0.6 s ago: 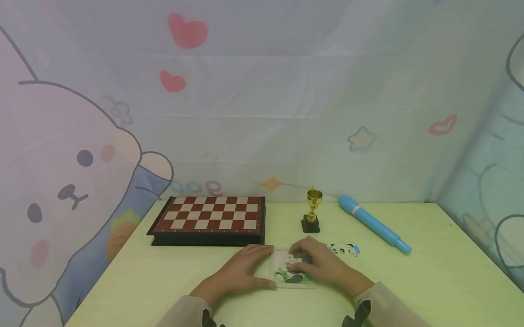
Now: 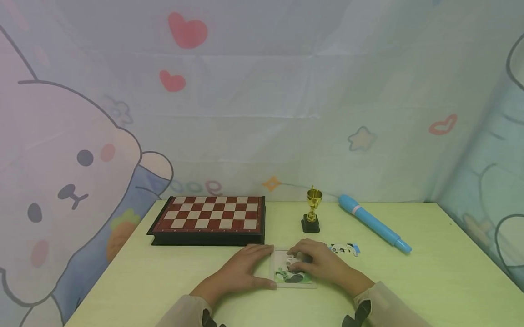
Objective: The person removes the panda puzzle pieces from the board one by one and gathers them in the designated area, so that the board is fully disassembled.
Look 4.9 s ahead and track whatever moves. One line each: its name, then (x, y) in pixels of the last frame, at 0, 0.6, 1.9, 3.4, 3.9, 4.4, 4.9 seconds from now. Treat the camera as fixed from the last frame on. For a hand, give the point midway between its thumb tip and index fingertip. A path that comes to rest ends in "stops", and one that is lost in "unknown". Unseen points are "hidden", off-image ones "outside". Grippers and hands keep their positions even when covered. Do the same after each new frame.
black and white panda puzzle piece: (293, 263) (293, 262) (301, 259) (343, 263) stops
right hand: (287, 256) (287, 255) (295, 248) (334, 250) stops

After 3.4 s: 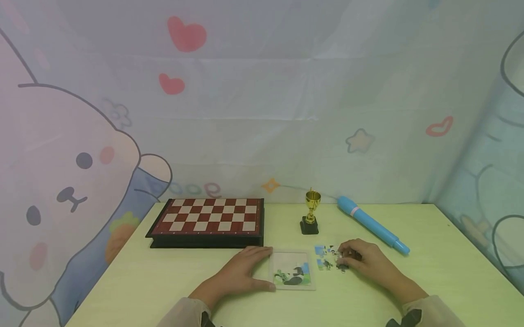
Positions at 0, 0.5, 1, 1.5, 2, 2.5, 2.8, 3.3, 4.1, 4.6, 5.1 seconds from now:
right hand: (332, 251) (332, 252) (332, 252) (332, 249) (331, 243) (316, 249) (301, 254) (296, 261) stops

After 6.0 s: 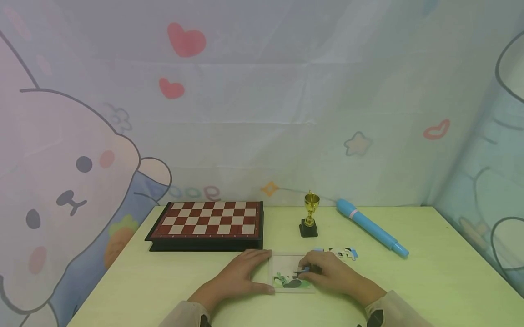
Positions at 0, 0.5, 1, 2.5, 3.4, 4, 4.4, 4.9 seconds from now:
blue and black puzzle piece: (304, 270) (302, 268) (322, 261) (356, 265) stops
right hand: (296, 266) (297, 262) (316, 253) (347, 256) (348, 258) (346, 253) (312, 256) (274, 269)

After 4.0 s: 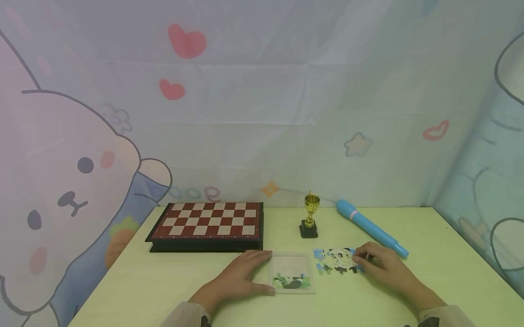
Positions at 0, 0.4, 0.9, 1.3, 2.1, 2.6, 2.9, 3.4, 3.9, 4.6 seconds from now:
right hand: (347, 254) (313, 257) (274, 270) (274, 272) (274, 271) (273, 269) stops

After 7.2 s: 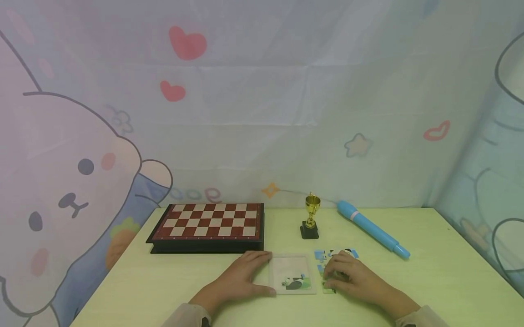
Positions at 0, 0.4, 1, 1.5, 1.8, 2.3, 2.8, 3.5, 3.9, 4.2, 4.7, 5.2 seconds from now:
black and green puzzle piece: (293, 284) (293, 284) (293, 284) (293, 284) (291, 283) (291, 282) (290, 282) (290, 281) (290, 280) (291, 279) (317, 275) (349, 283)
right hand: (320, 275) (321, 269) (303, 270) (282, 273) (284, 275) (284, 275) (281, 274) (283, 272) (283, 269) (286, 269) (308, 264) (341, 271)

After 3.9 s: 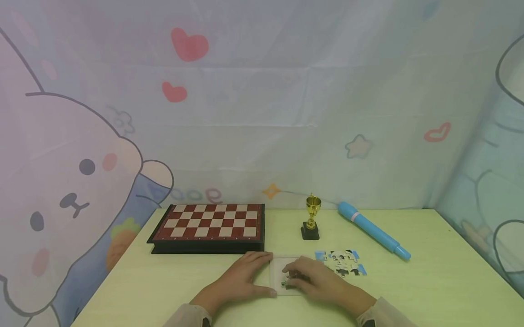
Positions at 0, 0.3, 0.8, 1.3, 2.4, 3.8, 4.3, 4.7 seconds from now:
black and green puzzle piece: (291, 281) (292, 279) (317, 276) (350, 284) (349, 288) hidden hidden hidden
right hand: (283, 270) (286, 269) (309, 265) (342, 272) (340, 277) (297, 273) stops

